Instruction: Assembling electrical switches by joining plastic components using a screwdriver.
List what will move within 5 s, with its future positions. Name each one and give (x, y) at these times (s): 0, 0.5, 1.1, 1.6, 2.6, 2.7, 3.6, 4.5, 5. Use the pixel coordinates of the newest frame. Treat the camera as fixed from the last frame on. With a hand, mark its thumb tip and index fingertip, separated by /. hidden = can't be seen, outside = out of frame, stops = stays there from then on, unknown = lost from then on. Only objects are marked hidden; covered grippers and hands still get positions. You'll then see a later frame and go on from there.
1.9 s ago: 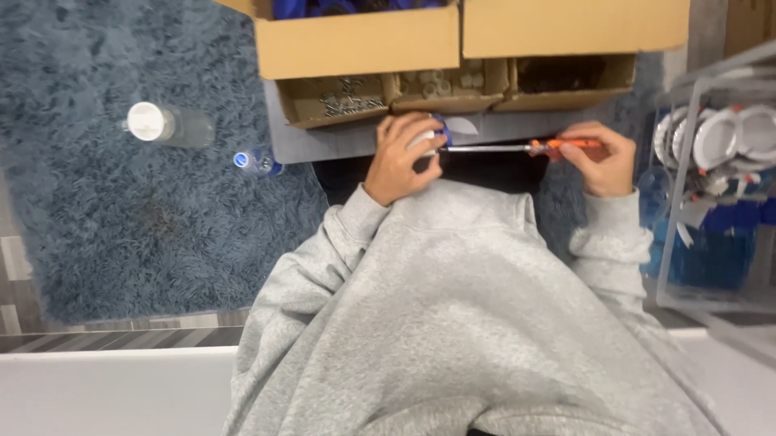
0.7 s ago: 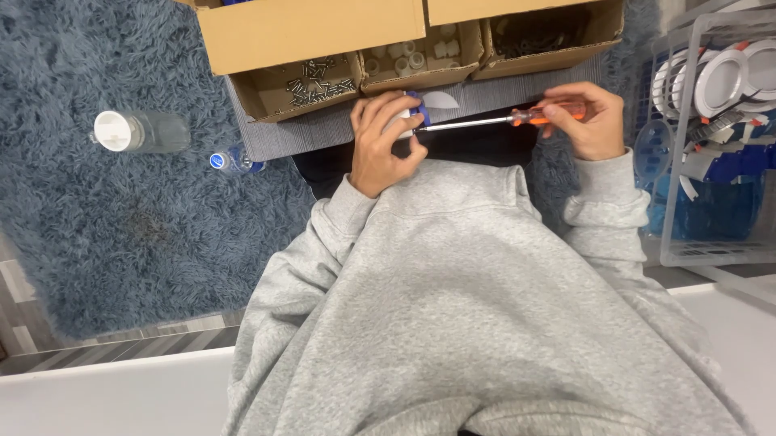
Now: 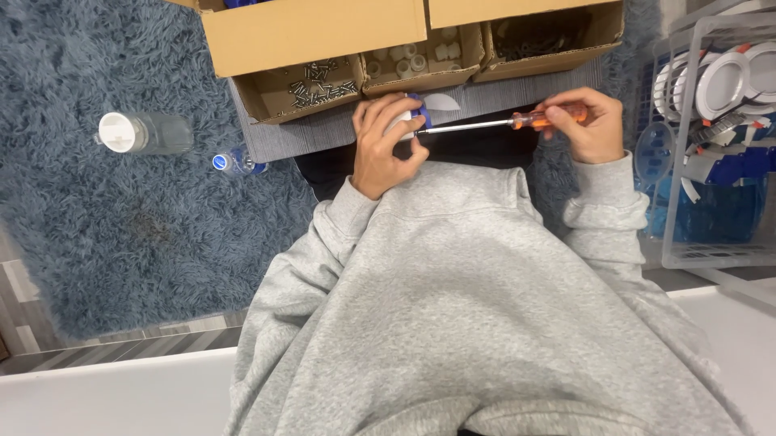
orange-handled screwdriver: (508, 122) (508, 121) (515, 122) (523, 122) (513, 102) (510, 103) (506, 100) stops
blue socket with flip lid: (420, 111) (420, 111) (422, 115) (417, 110) (419, 127) (420, 124) (397, 132) (404, 146) (436, 168)
white plastic socket housing: (403, 120) (399, 123) (394, 133) (381, 131) (385, 152) (390, 146) hidden (392, 143) (392, 143)
left hand: (418, 137)/(427, 122) (416, 134)/(426, 120) (425, 132)/(427, 122) (434, 138)/(436, 128) (430, 140)/(430, 122) (432, 150)/(434, 119) (409, 153)/(412, 120) (423, 164)/(420, 140) (458, 187)/(442, 171)
right hand: (547, 108)/(549, 102) (553, 100)/(547, 100) (558, 112)/(554, 108) (572, 108)/(566, 106) (536, 114)/(550, 87) (534, 112)/(547, 87) (533, 105)/(541, 92) (528, 118)/(532, 107) (449, 147)/(444, 138)

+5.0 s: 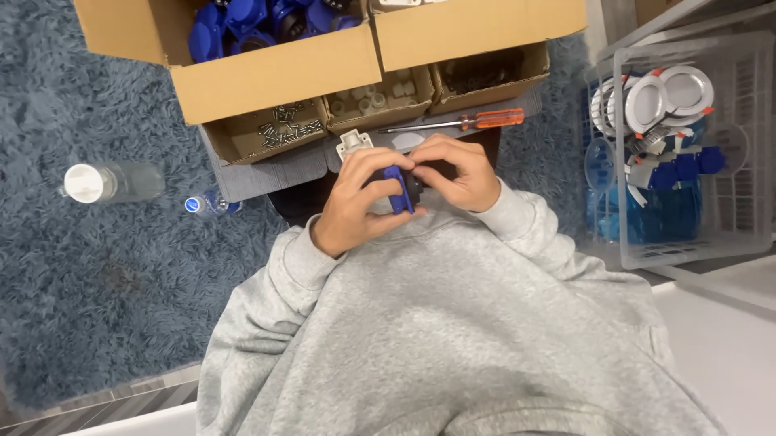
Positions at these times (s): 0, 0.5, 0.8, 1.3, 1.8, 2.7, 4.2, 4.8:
orange-handled screwdriver: (458, 124) (458, 124) (458, 124) (452, 132) (452, 132) (417, 165) (397, 166) (401, 189)
blue socket with flip lid: (403, 189) (375, 175) (354, 168) (338, 165) (341, 166) (348, 167) (334, 156) (338, 159)
left hand: (424, 204)/(407, 190) (403, 184)/(379, 170) (386, 191)/(345, 165) (324, 170)/(325, 143) (306, 157)/(340, 144) (327, 158)/(352, 149) (311, 133)/(339, 140) (331, 139)/(348, 145)
right hand: (414, 169)/(408, 161) (461, 136)/(458, 136) (527, 78)/(528, 63) (457, 136)/(459, 122) (462, 133)/(458, 128) (447, 160)/(427, 157) (426, 159)/(406, 158) (416, 190)/(394, 184)

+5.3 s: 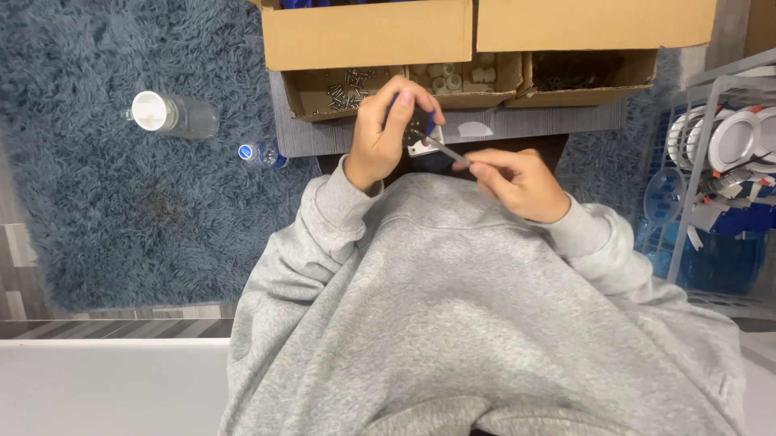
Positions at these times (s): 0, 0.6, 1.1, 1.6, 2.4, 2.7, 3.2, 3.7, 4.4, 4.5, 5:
orange-handled screwdriver: (463, 161) (468, 154) (473, 146) (478, 156) (515, 126) (518, 128) (538, 148) stops
blue socket with flip lid: (416, 124) (406, 116) (416, 116) (404, 113) (409, 116) (414, 120) (446, 141) (444, 158) (454, 157) (457, 157) (446, 152)
left hand: (411, 95)/(430, 107) (391, 84)/(411, 96) (407, 83)/(427, 100) (395, 89)/(420, 99) (434, 137)/(421, 80) (436, 146)/(423, 93) (435, 134)/(465, 104) (428, 130)/(465, 119) (436, 136)/(472, 148) (438, 134)/(473, 148) (436, 123)/(471, 138)
right hand: (474, 170)/(460, 165) (478, 161)/(472, 151) (482, 142)/(480, 133) (485, 156)/(482, 157) (525, 124)/(519, 116) (520, 130)/(520, 125) (453, 170)/(483, 114) (427, 179)/(447, 130) (518, 143)/(487, 128) (528, 126)/(493, 124) (479, 162)/(477, 125)

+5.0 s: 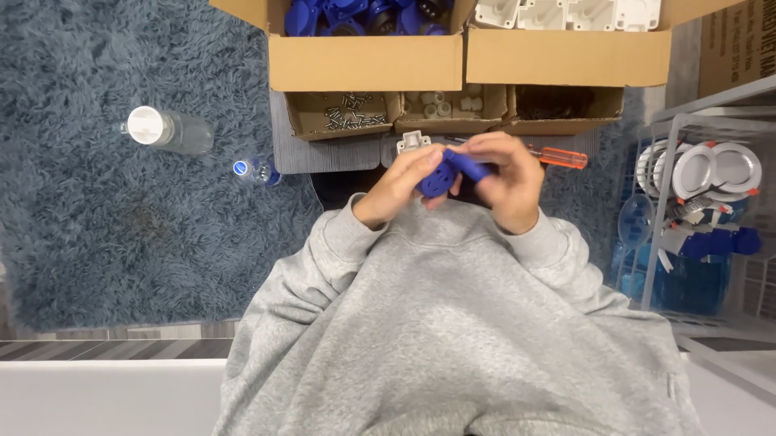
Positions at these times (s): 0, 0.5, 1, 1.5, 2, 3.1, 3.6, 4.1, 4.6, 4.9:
blue socket with flip lid: (444, 174) (446, 171) (444, 170) (446, 168) (450, 169) (447, 168) (429, 164) (374, 91) hidden hidden
left hand: (436, 148)/(467, 163) (451, 179)/(457, 139) (455, 195)/(454, 140) (451, 191)/(450, 141) (450, 191)/(448, 132) (449, 192)/(447, 147) (450, 187)/(442, 135) (401, 107)/(389, 62) (401, 128)/(399, 115) (447, 183)/(410, 142)
right hand: (474, 185)/(472, 152) (437, 202)/(461, 141) (467, 169)/(463, 146) (463, 182)/(466, 145) (465, 177)/(473, 158) (469, 173)/(472, 142) (467, 180)/(469, 139) (454, 182)/(451, 151) (448, 180)/(446, 161) (448, 172)/(446, 159)

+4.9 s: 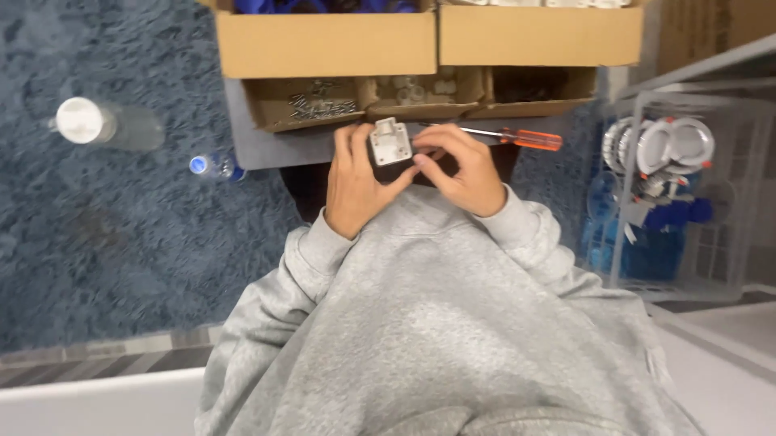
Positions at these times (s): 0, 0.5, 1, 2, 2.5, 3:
white plastic socket housing: (389, 143) (401, 149) (420, 162) (430, 157) (421, 162) (426, 158)
left hand: (416, 169)/(374, 128) (415, 168)/(383, 130) (425, 182)/(402, 152) (422, 196)/(402, 133) (415, 184)/(408, 131) (431, 186)/(407, 119)
right hand: (416, 157)/(413, 144) (425, 153)/(422, 140) (419, 178)/(432, 122) (414, 187)/(449, 134) (416, 205)/(433, 147) (430, 159)/(428, 126)

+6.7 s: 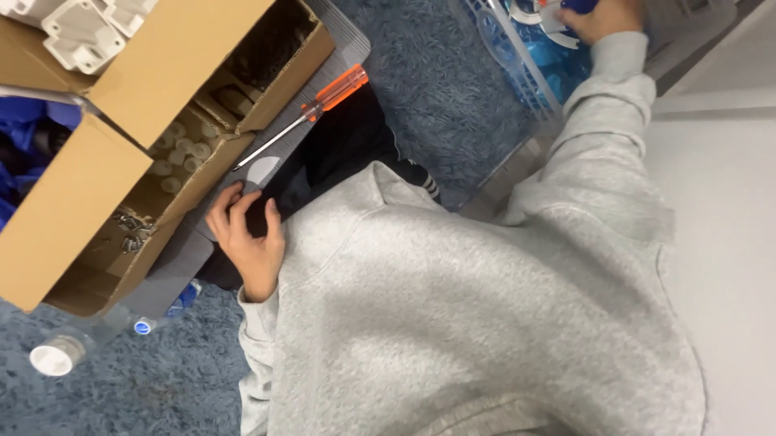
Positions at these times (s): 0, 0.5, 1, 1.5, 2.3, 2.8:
assembled blue and white socket: hidden (573, 20) (409, 73) (237, 241) stops
left hand: (272, 199)/(262, 194) (276, 205)/(264, 196) (264, 215)/(247, 202) (245, 230)/(236, 213) (250, 226)/(233, 209) (252, 223)/(226, 220)

